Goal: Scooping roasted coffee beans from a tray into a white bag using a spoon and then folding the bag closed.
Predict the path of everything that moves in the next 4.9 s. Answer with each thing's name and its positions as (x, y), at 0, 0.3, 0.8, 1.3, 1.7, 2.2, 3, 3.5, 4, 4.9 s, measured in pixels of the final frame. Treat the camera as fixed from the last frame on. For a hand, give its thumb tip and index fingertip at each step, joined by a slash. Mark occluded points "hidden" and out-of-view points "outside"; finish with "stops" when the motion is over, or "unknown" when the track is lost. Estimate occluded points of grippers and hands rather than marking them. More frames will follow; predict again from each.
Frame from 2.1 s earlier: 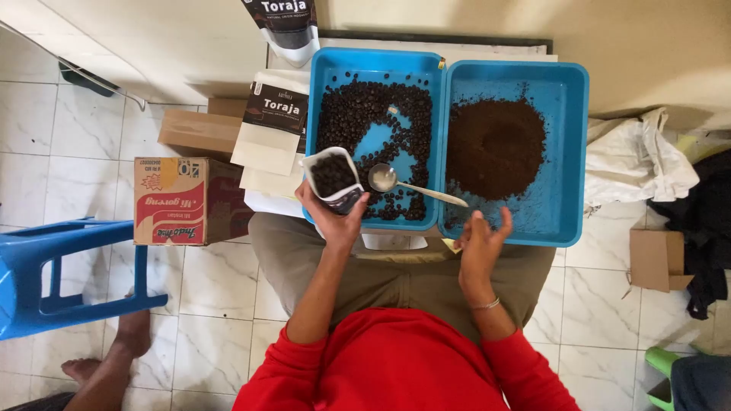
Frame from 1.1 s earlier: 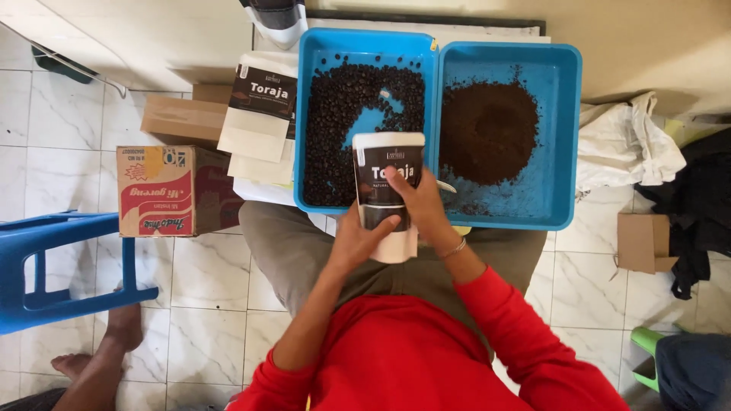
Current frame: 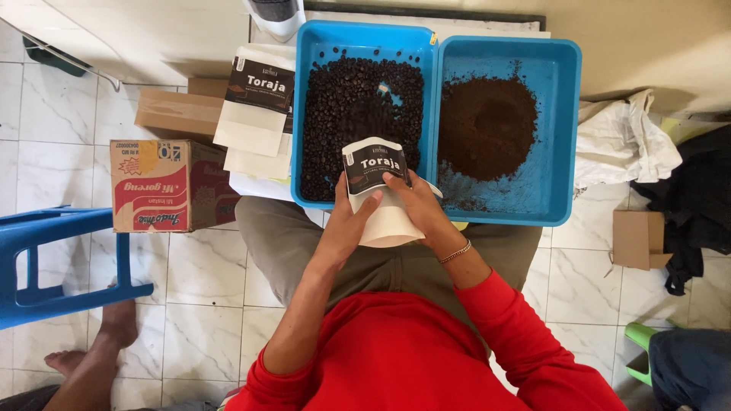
white Toraja coffee pouch: (380, 191) (379, 185) (376, 175) (359, 166) (342, 175) (329, 195) (295, 155) (308, 151) (302, 148) (351, 144)
metal spoon: (431, 177) (431, 177) (431, 177) (431, 177) (431, 177) (431, 177) (409, 178) (410, 162) (414, 160) (423, 119)
left hand: (386, 186)/(348, 164) (372, 188)/(361, 172) (346, 185)/(347, 179) (382, 204)/(313, 143) (368, 197)/(318, 158) (351, 176)/(294, 171) (335, 173)/(285, 159) (345, 173)/(295, 156) (339, 171)/(290, 155) (344, 173)/(322, 133)
right hand: (376, 176)/(381, 170) (380, 182)/(390, 166) (400, 175)/(402, 174) (374, 189)/(383, 190) (356, 202)/(368, 197) (366, 219)/(365, 209) (428, 199)/(435, 186) (422, 162)/(418, 152) (436, 165)/(427, 156) (452, 145)/(439, 137)

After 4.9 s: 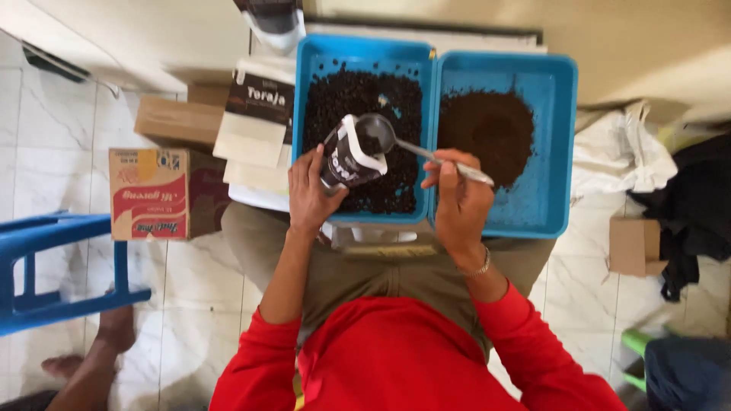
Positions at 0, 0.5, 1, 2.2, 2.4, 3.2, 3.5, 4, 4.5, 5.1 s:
white Toraja coffee pouch: (349, 156) (343, 159) (331, 167) (332, 158) (329, 157) (346, 157) (333, 156) (335, 158) (337, 158) (350, 155)
metal spoon: (419, 151) (410, 149) (426, 150) (418, 143) (402, 171) (401, 175) (429, 141) (419, 162) (438, 148) (418, 163)
left hand: (343, 184)/(320, 146) (339, 181)/(312, 147) (341, 182)/(294, 154) (341, 178)/(296, 148) (342, 178)/(295, 148) (339, 180)/(311, 148) (341, 178)/(297, 148) (338, 179)/(299, 149) (337, 172)/(300, 151) (340, 173)/(315, 146)
right hand: (449, 164)/(436, 155) (442, 172)/(430, 162) (453, 166)/(444, 161) (449, 170)/(437, 158) (417, 177)/(409, 170) (427, 188)/(412, 180) (453, 159)/(443, 151) (447, 172)/(438, 164) (472, 166)/(459, 154) (450, 190)/(436, 184)

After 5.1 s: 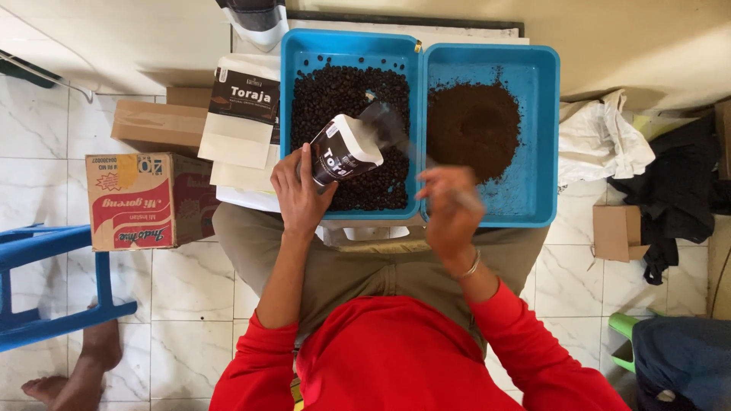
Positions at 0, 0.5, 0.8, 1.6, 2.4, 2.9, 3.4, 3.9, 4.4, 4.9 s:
white Toraja coffee pouch: (342, 152) (320, 154) (308, 153) (302, 162) (293, 163) (292, 160) (292, 157) (299, 156) (304, 154) (304, 152)
metal spoon: (416, 153) (389, 102) (348, 115) (346, 162) (367, 152) (325, 120) (340, 107) (376, 101) (395, 115) (403, 126)
left hand: (332, 171)/(306, 143) (329, 175)/(282, 152) (327, 171)/(270, 150) (326, 178)/(272, 155) (331, 177)/(271, 157) (327, 173)/(269, 156) (329, 173)/(269, 152) (330, 173)/(273, 153) stops
right hand: (445, 182)/(430, 176) (404, 110)/(393, 104) (357, 137)/(345, 125) (359, 176)/(343, 170) (385, 173)/(366, 166) (341, 143)/(322, 134) (353, 123)/(334, 115) (380, 124)/(369, 111) (399, 136)/(386, 124) (409, 148)/(394, 137)

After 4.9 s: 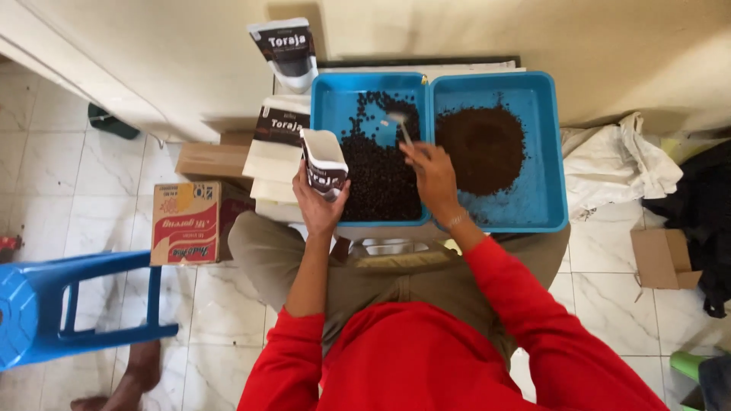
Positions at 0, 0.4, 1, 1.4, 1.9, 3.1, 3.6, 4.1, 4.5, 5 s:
white Toraja coffee pouch: (324, 164) (324, 164) (328, 164) (319, 159) (322, 161) (301, 121) (316, 115) (340, 129) (344, 133) (345, 136)
metal spoon: (407, 137) (410, 160) (413, 160) (409, 122) (399, 150) (376, 151) (403, 145) (419, 159) (431, 154) (431, 155)
left hand: (348, 182)/(302, 163) (349, 182)/(301, 162) (350, 182)/(304, 161) (347, 177)/(299, 159) (349, 179)/(301, 159) (334, 149)/(280, 108) (338, 148)/(290, 103) (331, 156)/(312, 112) (328, 164)/(315, 116) (325, 167)/(317, 118)
right hand: (414, 157)/(399, 147) (414, 178)/(402, 168) (410, 179)/(404, 170) (405, 145)/(399, 130) (396, 165)/(392, 153) (382, 172)/(376, 159) (421, 163)/(410, 155) (443, 166)/(429, 164) (458, 162)/(443, 162) (465, 165)/(446, 163)

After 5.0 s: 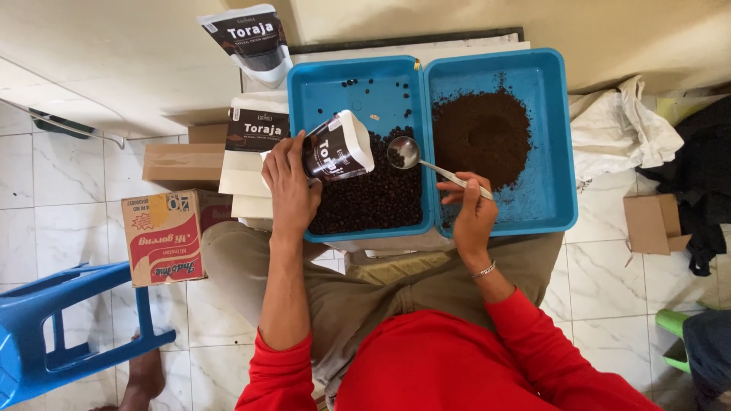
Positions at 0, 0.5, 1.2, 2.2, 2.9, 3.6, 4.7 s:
metal spoon: (437, 170) (409, 171) (428, 175) (415, 181) (410, 169) (415, 177) (426, 161)
left hand: (316, 184)/(303, 133) (321, 187)/(308, 138) (319, 177)/(294, 131) (318, 177)/(292, 131) (321, 186)/(307, 138) (325, 175)/(286, 132) (323, 181)/(292, 134)
right hand: (478, 182)/(455, 177) (437, 187)/(416, 180) (466, 182)/(446, 181) (438, 191)/(424, 188) (430, 194)/(418, 182) (442, 186)/(427, 183) (448, 181)/(435, 171)

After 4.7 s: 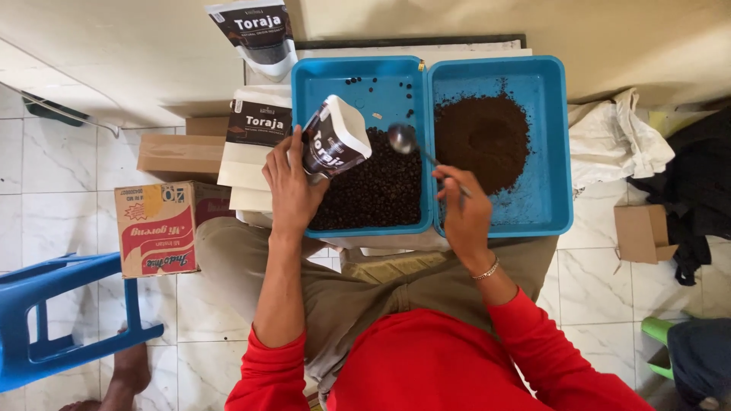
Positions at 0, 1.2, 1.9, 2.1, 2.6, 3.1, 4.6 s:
white Toraja coffee pouch: (333, 139) (339, 145) (340, 146) (342, 149) (339, 145) (340, 147) (344, 151)
metal spoon: (429, 159) (441, 150) (433, 169) (455, 147) (429, 161) (424, 177) (450, 156)
left hand: (325, 176)/(296, 127) (324, 183)/(303, 134) (323, 183)/(305, 134) (321, 185)/(310, 136) (323, 184)/(304, 134) (323, 185)/(306, 134) (322, 189)/(311, 137)
right hand: (451, 179)/(438, 170) (466, 183)/(450, 169) (471, 174)/(452, 171) (493, 165)/(474, 156) (448, 181)/(437, 171) (458, 182)/(442, 179) (484, 168)/(468, 161)

